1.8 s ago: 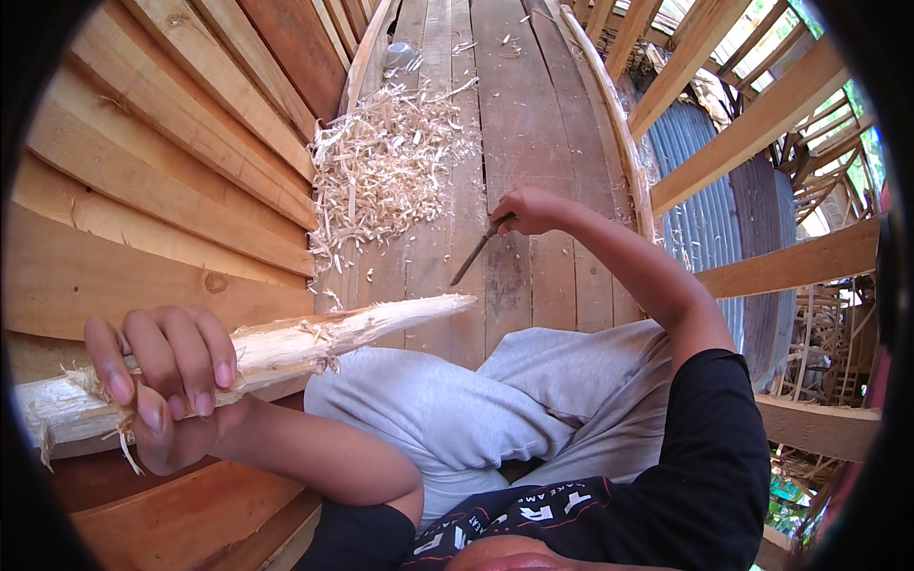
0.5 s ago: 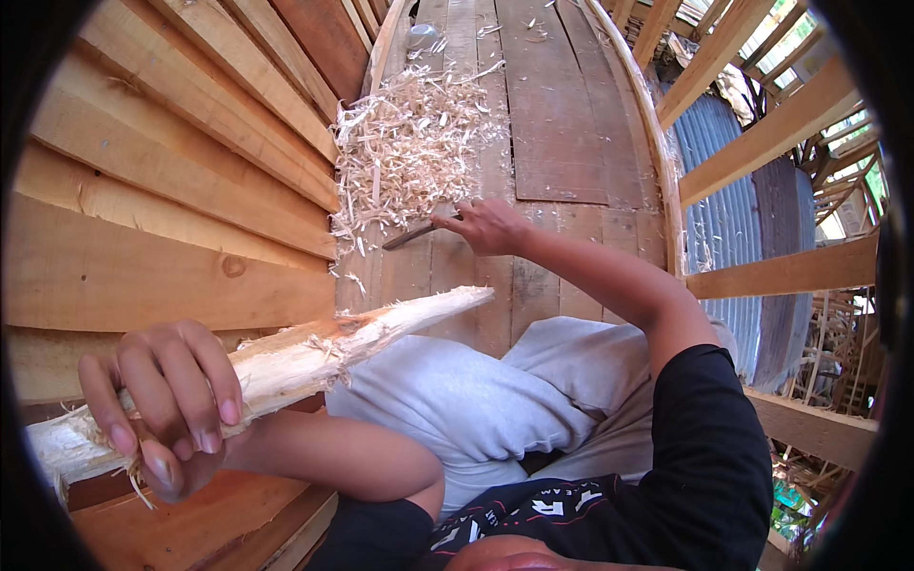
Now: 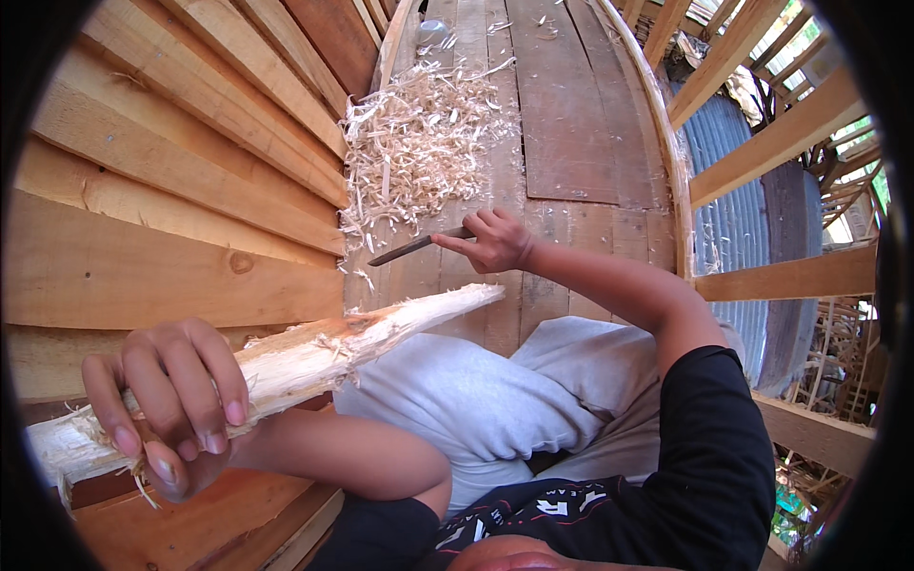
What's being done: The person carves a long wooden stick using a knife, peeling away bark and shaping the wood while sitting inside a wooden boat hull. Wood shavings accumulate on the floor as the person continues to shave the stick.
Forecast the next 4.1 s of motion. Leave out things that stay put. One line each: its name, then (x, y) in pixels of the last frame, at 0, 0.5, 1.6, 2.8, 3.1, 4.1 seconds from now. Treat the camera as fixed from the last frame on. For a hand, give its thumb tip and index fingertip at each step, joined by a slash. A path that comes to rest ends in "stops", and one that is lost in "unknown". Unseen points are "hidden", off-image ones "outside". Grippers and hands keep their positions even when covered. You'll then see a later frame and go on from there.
long peeled wooden stick: (263, 375) (260, 377) (251, 388) (233, 400) (192, 318) (316, 249)
carving knife: (424, 241) (392, 222) (404, 194) (489, 189) (564, 167) (519, 177)
left hand: (175, 457)/(134, 438) (180, 458)/(135, 433) (173, 462)/(133, 443) (153, 436)/(122, 403) (292, 244)/(232, 246) (415, 199)/(378, 185)
right hand: (472, 246)/(437, 236) (433, 230)/(406, 216) (443, 203)/(416, 191) (535, 206)/(512, 182) (577, 202)/(579, 206) (556, 196)/(554, 213)

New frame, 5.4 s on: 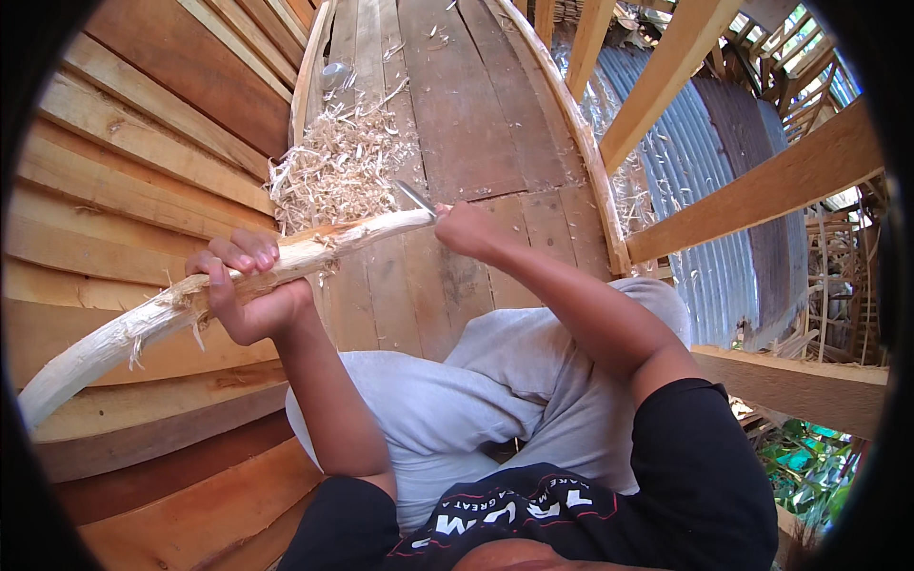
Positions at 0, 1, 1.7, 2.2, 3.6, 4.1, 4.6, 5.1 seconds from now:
long peeled wooden stick: (211, 288) (251, 267) (245, 281) (231, 297) (235, 300) (225, 302) (218, 317) (216, 306)
carving knife: (423, 203) (437, 180) (396, 195) (392, 194) (418, 182) (404, 188) (444, 182) (483, 177)
left hand: (209, 263)/(221, 268) (267, 241)/(258, 249) (276, 251)/(262, 255) (280, 252)/(261, 256) (291, 243)/(270, 251) (272, 246)/(255, 256) (298, 244)/(279, 254) (302, 239)/(282, 245)
right hand: (441, 211)/(451, 226) (454, 183)/(463, 220) (439, 189)/(450, 215) (430, 187)/(442, 216) (455, 185)/(462, 207) (442, 183)/(450, 205) (465, 185)/(472, 198) (499, 181)/(510, 194)

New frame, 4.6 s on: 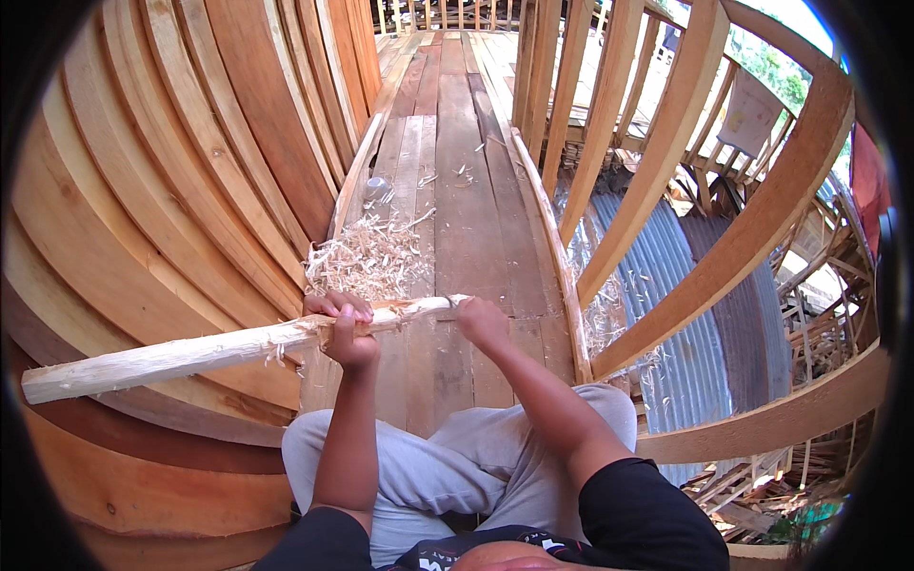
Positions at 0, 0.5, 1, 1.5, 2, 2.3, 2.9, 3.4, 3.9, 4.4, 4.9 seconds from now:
long peeled wooden stick: (271, 340) (277, 330) (275, 329) (280, 328) (279, 334) (273, 338) (292, 329) (272, 331) (263, 337) (262, 335) (277, 323)
carving knife: (450, 300) (480, 301) (435, 301) (418, 301) (401, 299) (423, 304) (468, 300) (448, 304) (422, 308) (413, 306) (480, 299)
left hand: (349, 310)/(332, 313) (357, 306)/(339, 307) (324, 304)/(310, 305) (330, 304)/(316, 304) (337, 307)/(322, 310) (344, 307)/(329, 309) (351, 304)/(336, 306) (347, 304)/(331, 306) (347, 307)/(330, 309) (349, 309)/(332, 309) (367, 303)/(349, 301)
right hand: (466, 305)/(469, 317) (492, 306)/(499, 318) (455, 299)/(458, 316) (443, 303)/(447, 322) (436, 306)/(444, 326) (453, 303)/(457, 319) (480, 302)/(483, 315) (464, 303)/(469, 319) (445, 304)/(450, 320) (442, 305)/(447, 323) (491, 298)/(493, 311)

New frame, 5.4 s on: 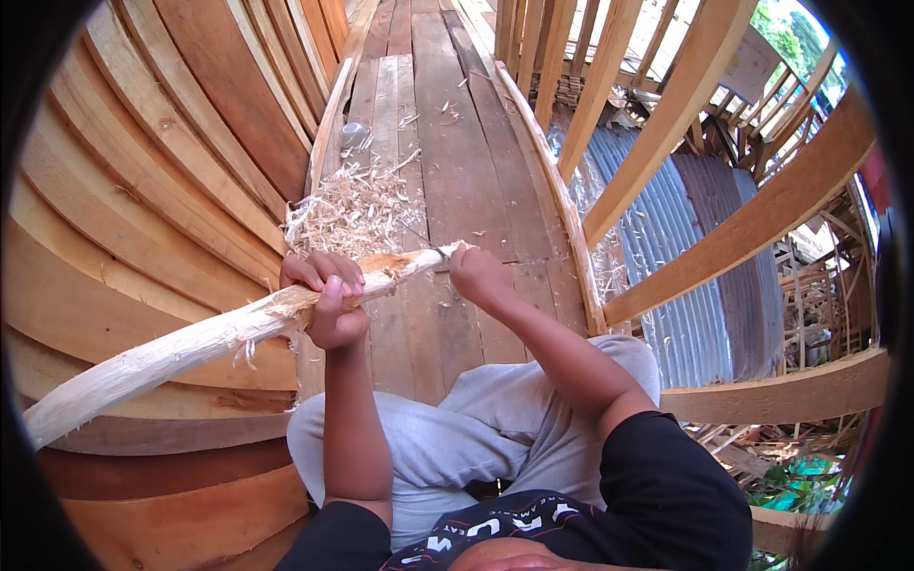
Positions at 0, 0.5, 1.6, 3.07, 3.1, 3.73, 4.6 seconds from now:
long peeled wooden stick: (257, 317) (268, 304) (274, 299) (272, 302) (275, 302) (283, 303) (288, 301)
carving knife: (441, 254) (454, 251) (483, 244) (466, 253) (468, 253) (469, 253) (477, 251)
right hand: (460, 249)/(464, 271) (476, 245)/(479, 268) (498, 244)/(497, 267) (478, 265)/(492, 279) (477, 268)/(492, 281) (485, 268)/(499, 275) (494, 274)/(497, 273)

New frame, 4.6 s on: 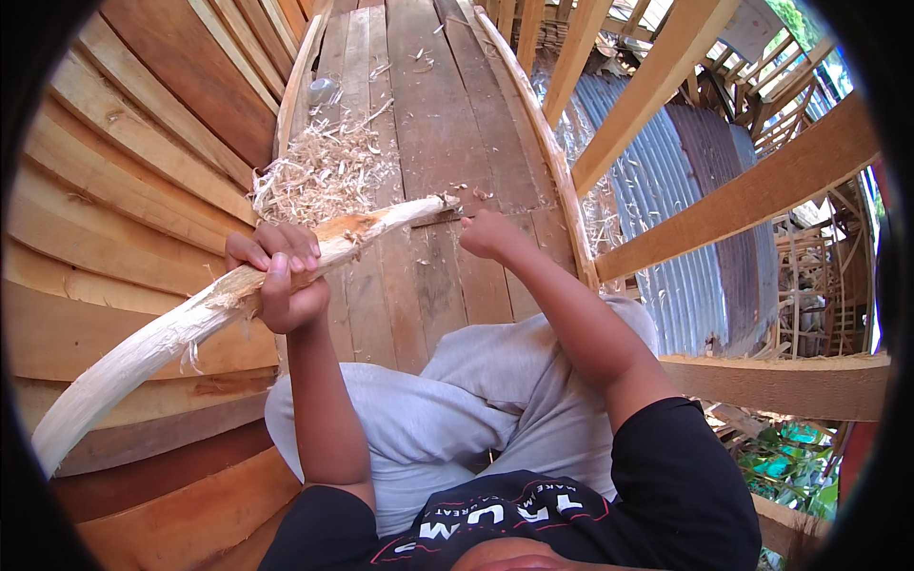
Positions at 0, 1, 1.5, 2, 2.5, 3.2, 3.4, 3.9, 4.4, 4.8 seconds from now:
long peeled wooden stick: (231, 293) (237, 291) (223, 305) (230, 295) (192, 303) (164, 327) (163, 330) (164, 326) (161, 332) (162, 336)
carving knife: (450, 206) (453, 204) (452, 203) (451, 192) (462, 202) (488, 199) (493, 206) (486, 189) (462, 195) (442, 200)
left hand: (280, 259)/(263, 260) (299, 249)/(275, 250) (304, 254)/(279, 258) (312, 250)/(286, 248) (242, 265)/(225, 268) (179, 298)/(169, 303) (178, 303)/(171, 310) (180, 299)/(170, 301) (174, 304)/(167, 306) (168, 316)/(162, 316)
right hand: (469, 229)/(474, 228) (466, 220)/(475, 223) (463, 227)/(471, 222) (469, 214)/(474, 218) (475, 219)/(481, 217) (473, 236)/(485, 222) (479, 226)/(492, 212) (493, 224)/(493, 211) (479, 251)/(483, 244) (450, 229)/(451, 217)

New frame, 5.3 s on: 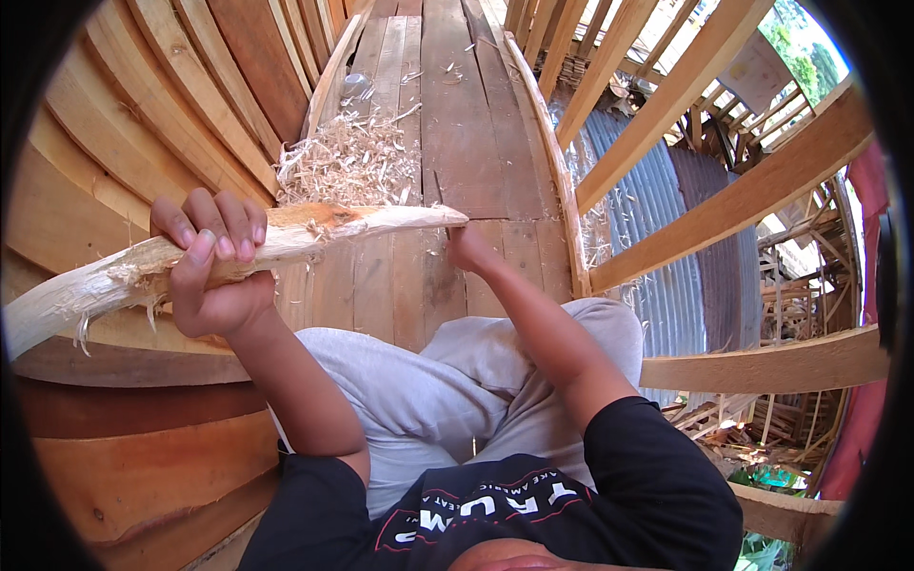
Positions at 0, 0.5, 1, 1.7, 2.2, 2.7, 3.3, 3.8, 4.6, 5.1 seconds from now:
long peeled wooden stick: (211, 251) (226, 250) (228, 249) (204, 254) (197, 253) (199, 251) (214, 246) (211, 249) (204, 254) (221, 233)
carving knife: (441, 200) (482, 229) (474, 247) (502, 232) (497, 239) (480, 236) (459, 233) (470, 217) (487, 193) (473, 192)
left hand: (200, 243)/(187, 240) (218, 249)/(201, 245) (215, 249)/(199, 245) (206, 240)/(192, 238) (202, 231)/(188, 235) (193, 235)/(180, 237) (196, 232)/(183, 233) (185, 239)/(174, 241) (174, 252)/(163, 255) (218, 220)/(205, 222)
right hand: (448, 234)/(442, 213) (495, 236)/(482, 225) (509, 244)/(497, 231) (532, 240)/(524, 239) (516, 246)/(517, 257) (512, 222)/(516, 220) (445, 261)/(447, 261) (443, 263)/(445, 258) (503, 213)/(506, 209) (488, 213)/(485, 202)

